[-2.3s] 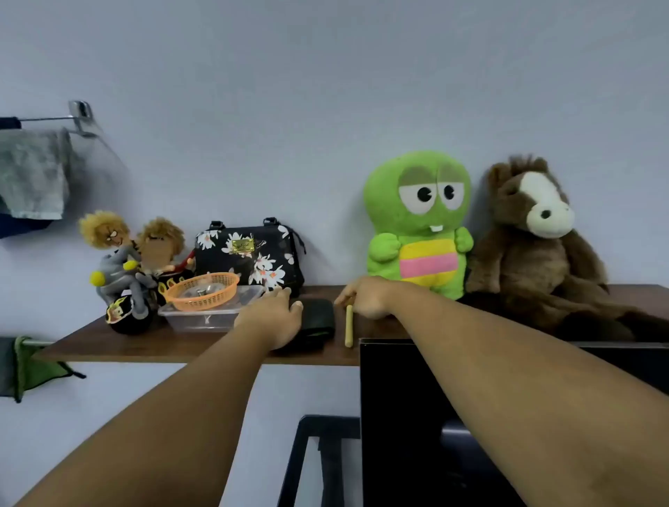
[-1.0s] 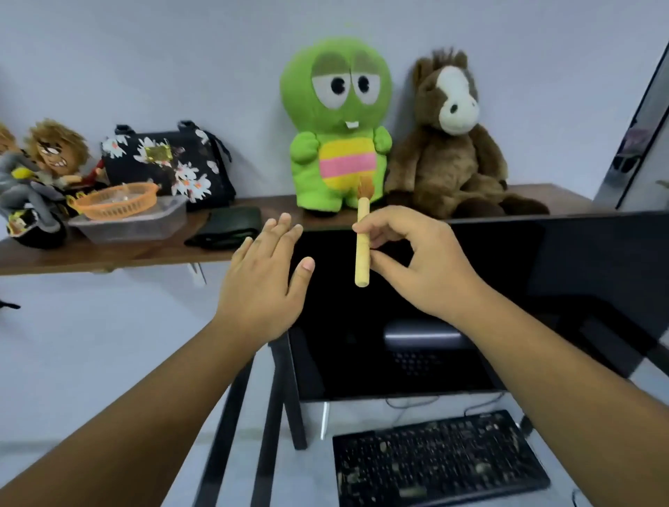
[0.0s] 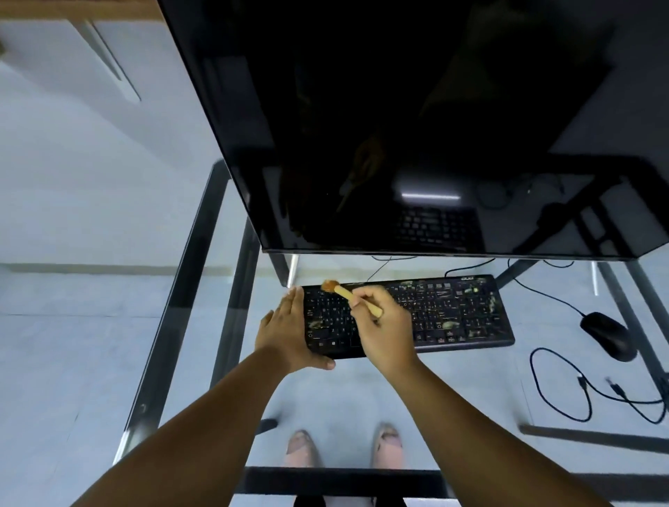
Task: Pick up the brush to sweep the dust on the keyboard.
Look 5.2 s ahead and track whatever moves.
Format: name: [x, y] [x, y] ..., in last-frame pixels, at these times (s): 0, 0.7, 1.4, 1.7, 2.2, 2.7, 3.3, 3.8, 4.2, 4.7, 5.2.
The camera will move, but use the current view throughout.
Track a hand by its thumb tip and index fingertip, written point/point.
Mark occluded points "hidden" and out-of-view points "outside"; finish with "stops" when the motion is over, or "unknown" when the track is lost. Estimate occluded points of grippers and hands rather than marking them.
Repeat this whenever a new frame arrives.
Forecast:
small wooden-handled brush: [352, 298] [330, 307] [365, 307] [386, 305] [440, 294] [459, 283] [527, 303] [546, 312] [473, 292] [435, 293] [463, 297]
left hand: [335, 362]/[297, 284] [319, 363]/[287, 294] [322, 363]/[284, 292] [345, 357]/[309, 280] [359, 361]/[339, 278] [356, 363]/[341, 278] [362, 365]/[351, 279] [363, 366]/[358, 277] [378, 310]/[355, 279] [358, 303]/[367, 287] [378, 313]/[373, 311]
right hand: [356, 301]/[352, 299] [336, 309]/[331, 303] [376, 310]/[369, 305] [395, 310]/[388, 304] [434, 306]/[424, 300] [465, 314]/[458, 310] [508, 328]/[509, 320] [522, 329]/[525, 316] [477, 293]/[477, 289] [447, 299]/[443, 293] [469, 302]/[469, 296]

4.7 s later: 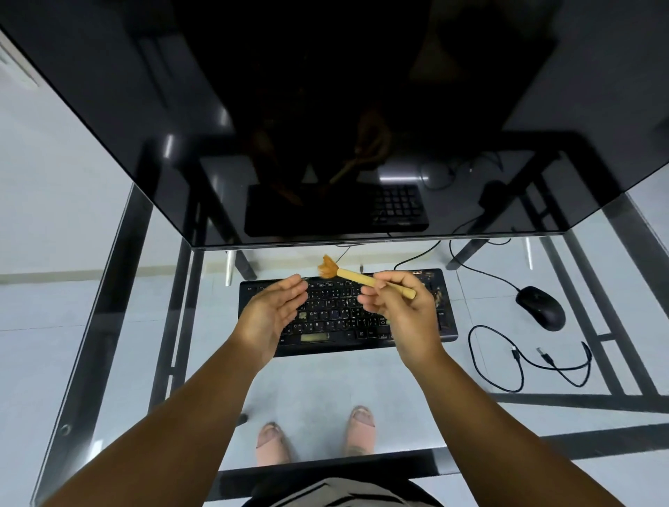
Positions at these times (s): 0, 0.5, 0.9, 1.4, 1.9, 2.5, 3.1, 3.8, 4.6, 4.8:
small wooden-handled brush: [367, 280] [397, 282] [403, 289] [405, 287] [434, 289] [463, 299] [421, 295] [338, 299] [273, 314] [307, 310]
left hand: [293, 295]/[303, 278] [315, 304]/[309, 302] [343, 319]/[313, 281] [340, 349]/[322, 268] [340, 349]/[326, 265] [354, 351]/[332, 266] [349, 349]/[317, 268] [278, 353]/[234, 288] [254, 356]/[223, 300] [251, 363]/[222, 307]
right hand: [380, 285]/[376, 280] [404, 286]/[404, 280] [408, 291]/[407, 288] [412, 292]/[408, 283] [436, 296]/[432, 286] [467, 309]/[461, 301] [425, 304]/[422, 294] [344, 305]/[341, 296] [282, 317]/[278, 312] [308, 320]/[306, 311]

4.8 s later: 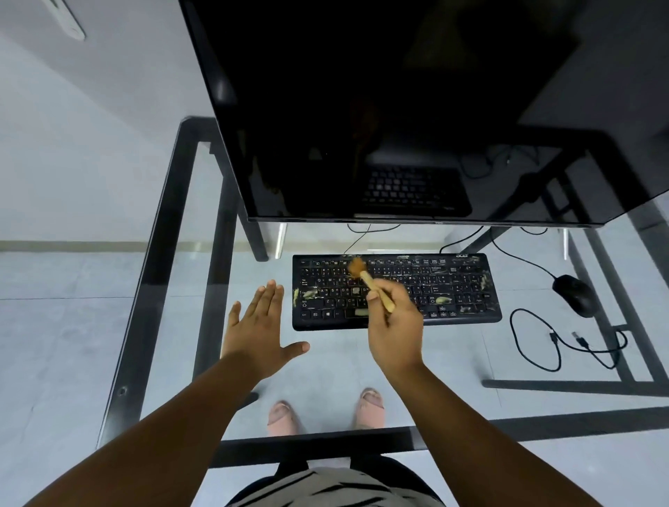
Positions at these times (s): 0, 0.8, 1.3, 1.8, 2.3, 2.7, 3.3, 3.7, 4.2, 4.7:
small wooden-handled brush: [371, 284] [354, 316] [355, 340] [401, 335] [453, 328] [428, 317] [516, 335] [528, 318] [506, 281] [478, 283]
left hand: [308, 335]/[277, 280] [304, 343]/[277, 288] [300, 350]/[275, 288] [301, 349]/[275, 288] [310, 343]/[294, 283] [342, 335]/[315, 278] [391, 333]/[369, 280] [411, 329]/[388, 277] [411, 322]/[388, 271] [371, 304]/[351, 269]
right hand: [372, 294]/[370, 285] [361, 326]/[357, 321] [367, 348]/[360, 343] [412, 340]/[408, 339] [452, 337]/[453, 333] [431, 325]/[430, 316] [515, 347]/[513, 337] [523, 326]/[519, 319] [500, 294]/[498, 283] [479, 315]/[475, 302]

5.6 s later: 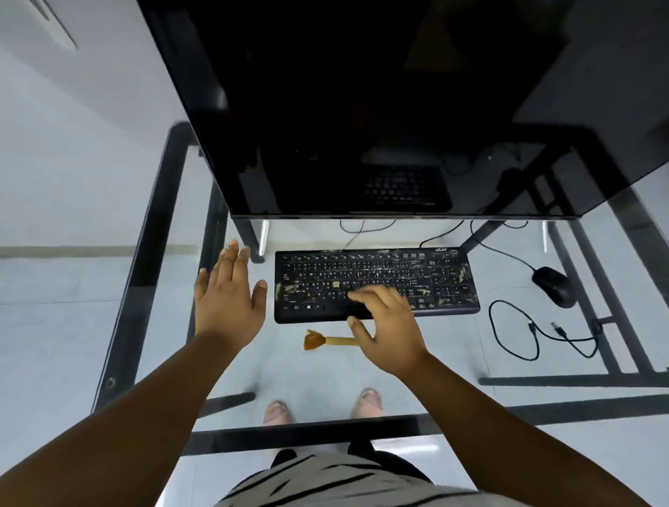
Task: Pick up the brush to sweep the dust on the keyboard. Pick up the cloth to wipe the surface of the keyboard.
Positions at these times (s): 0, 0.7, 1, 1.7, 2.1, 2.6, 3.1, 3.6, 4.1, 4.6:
dark gray and green cloth: hidden outside outside outside outside outside outside [354, 252] [375, 295] [349, 278]
left hand: [259, 280]/[243, 249] outside outside outside outside outside outside [299, 203]/[308, 210] [351, 275]/[340, 282] [261, 259]/[260, 256]
right hand: [351, 317]/[350, 295] outside outside outside outside outside outside [374, 260]/[355, 224] [392, 297]/[385, 271] [352, 280]/[353, 259]

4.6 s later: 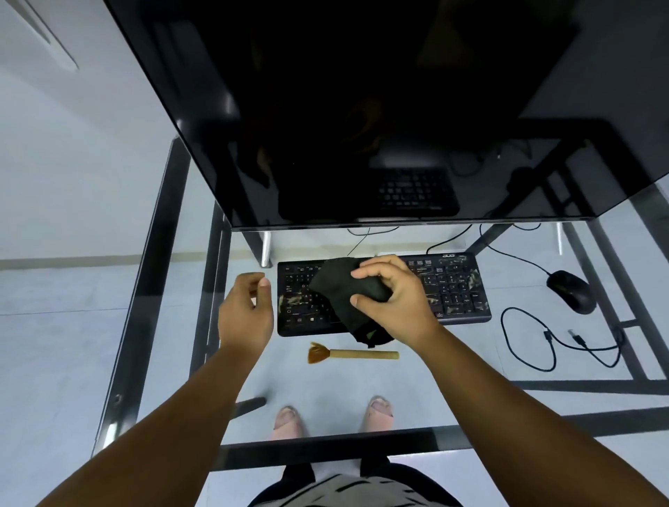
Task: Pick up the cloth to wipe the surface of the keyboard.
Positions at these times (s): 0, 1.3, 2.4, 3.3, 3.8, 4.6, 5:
dark gray and green cloth: [350, 295] [337, 272] [309, 302] [295, 301] [314, 307] [315, 315] [302, 312]
left hand: [262, 279]/[261, 275] [293, 334]/[270, 277] [284, 340]/[271, 263] [275, 336]/[272, 262] stops
right hand: [353, 298]/[353, 277] [343, 270]/[339, 255] [329, 305]/[301, 304] [314, 301]/[285, 293] [331, 307]/[309, 306] [329, 321]/[309, 321] [317, 317]/[292, 314]

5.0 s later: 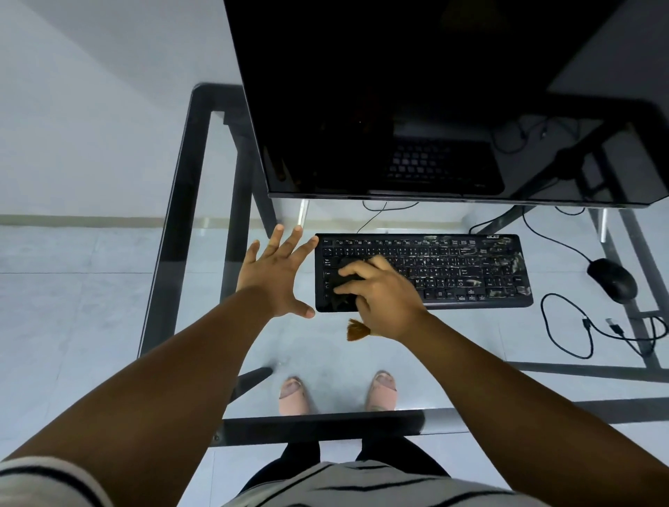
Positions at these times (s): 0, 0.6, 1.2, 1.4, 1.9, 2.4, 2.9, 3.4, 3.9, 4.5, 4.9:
dark gray and green cloth: [343, 286] [349, 287] [341, 246] [345, 245] [384, 234] [438, 237] [444, 241] [432, 245] [425, 267] [398, 278] [391, 278]
left hand: [314, 309]/[313, 232] [314, 309]/[313, 233] [312, 311]/[311, 234] [313, 308]/[312, 231] [321, 313]/[310, 233] [379, 305]/[354, 228] [388, 305]/[364, 223] [389, 305]/[364, 221] [387, 305]/[364, 223] [391, 306]/[340, 228] [363, 313]/[337, 232]
right hand: [362, 293]/[336, 289] [372, 291]/[347, 285] [356, 258]/[337, 241] [362, 253]/[341, 236] [395, 242]/[392, 224] [453, 249]/[445, 227] [462, 255]/[451, 230] [450, 255]/[439, 231] [443, 274]/[429, 251] [414, 272]/[400, 253] [407, 274]/[395, 256]

